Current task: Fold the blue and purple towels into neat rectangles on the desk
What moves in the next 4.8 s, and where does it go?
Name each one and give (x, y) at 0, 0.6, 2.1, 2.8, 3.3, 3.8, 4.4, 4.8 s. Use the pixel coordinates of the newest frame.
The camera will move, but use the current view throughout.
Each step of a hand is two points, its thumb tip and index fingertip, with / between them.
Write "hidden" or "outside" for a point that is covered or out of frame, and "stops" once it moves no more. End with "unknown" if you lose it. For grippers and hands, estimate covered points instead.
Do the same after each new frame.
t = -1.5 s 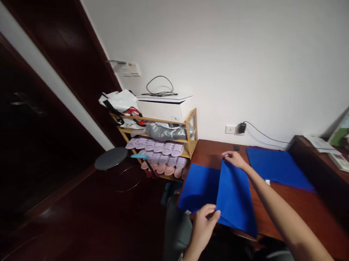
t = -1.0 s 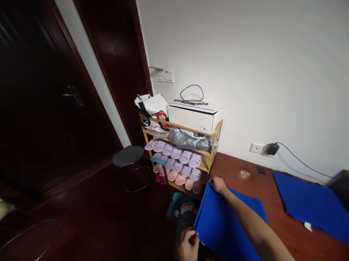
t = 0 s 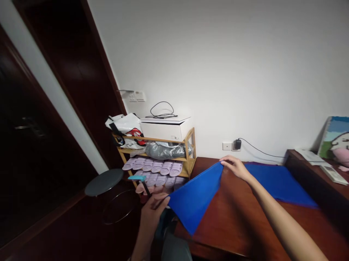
blue towel with white tag: (196, 197) (251, 204) (226, 216) stops
left hand: (169, 198)/(166, 198) (220, 195)/(214, 193) (199, 220)/(200, 219) (245, 200)/(246, 193) (214, 189)/(212, 181) (212, 188)/(210, 180) (239, 199)/(240, 191) (210, 189)/(209, 182)
right hand: (222, 162)/(219, 162) (296, 168)/(290, 165) (249, 199)/(250, 192) (247, 198)/(247, 190) (246, 198)/(247, 190) (243, 196)/(245, 188) (243, 196)/(244, 188) unknown

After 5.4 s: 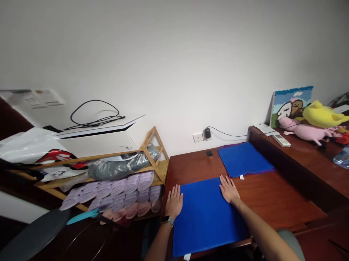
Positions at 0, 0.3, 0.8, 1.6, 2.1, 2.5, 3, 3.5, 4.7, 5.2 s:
left hand: (182, 194)/(180, 184) (212, 189)/(211, 179) (190, 190)/(187, 181) (219, 189)/(218, 180) (189, 188)/(188, 181) (186, 188)/(184, 181) (223, 190)/(222, 179) (187, 189)/(184, 181) (191, 192)/(188, 183) (188, 192)/(184, 184)

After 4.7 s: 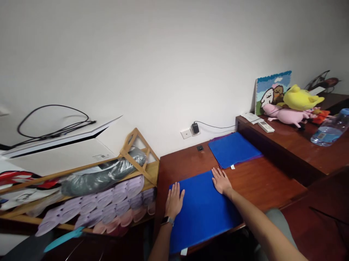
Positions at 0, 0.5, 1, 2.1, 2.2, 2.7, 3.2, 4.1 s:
left hand: (185, 190)/(181, 182) (181, 191)/(177, 184) (223, 197)/(218, 185) (230, 214)/(225, 197) (226, 215)/(220, 199) (185, 232)/(174, 220) (213, 202)/(208, 189) (180, 207)/(172, 198)
right hand: (213, 178)/(212, 169) (212, 176)/(211, 168) (219, 198)/(216, 186) (225, 212)/(221, 197) (224, 210)/(222, 196) unknown

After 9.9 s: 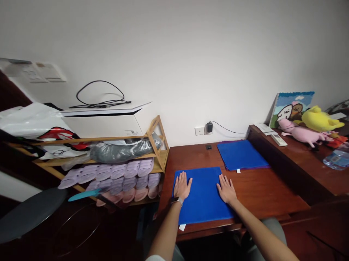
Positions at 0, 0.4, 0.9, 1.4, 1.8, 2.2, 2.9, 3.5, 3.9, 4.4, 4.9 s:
left hand: (192, 179)/(186, 172) (206, 180)/(202, 172) (199, 187)/(196, 177) (187, 188)/(182, 179) (190, 187)/(184, 178) (217, 193)/(214, 182) (189, 208)/(184, 194) (189, 214)/(181, 200) (226, 209)/(222, 194) (186, 216)/(178, 203) (217, 199)/(215, 186)
right hand: (218, 184)/(220, 175) (217, 184)/(220, 175) (217, 184)/(220, 175) (218, 189)/(220, 179) (217, 191)/(220, 180) (218, 191)/(220, 181) (219, 202)/(222, 189) (220, 207)/(223, 194) (221, 208)/(221, 195) (220, 207)/(223, 194) (218, 196)/(219, 185)

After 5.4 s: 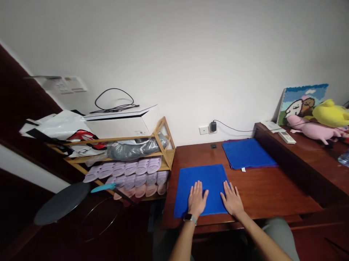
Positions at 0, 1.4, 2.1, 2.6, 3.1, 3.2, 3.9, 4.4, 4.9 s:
left hand: (206, 192)/(201, 181) (220, 189)/(215, 178) (191, 187)/(184, 178) (216, 181)/(211, 172) (198, 179)/(193, 172) (190, 179)/(184, 172) (196, 188)/(194, 176) (167, 197)/(162, 188) (220, 175)/(217, 167)
right hand: (221, 193)/(224, 182) (221, 186)/(223, 176) (219, 181)/(222, 172) stops

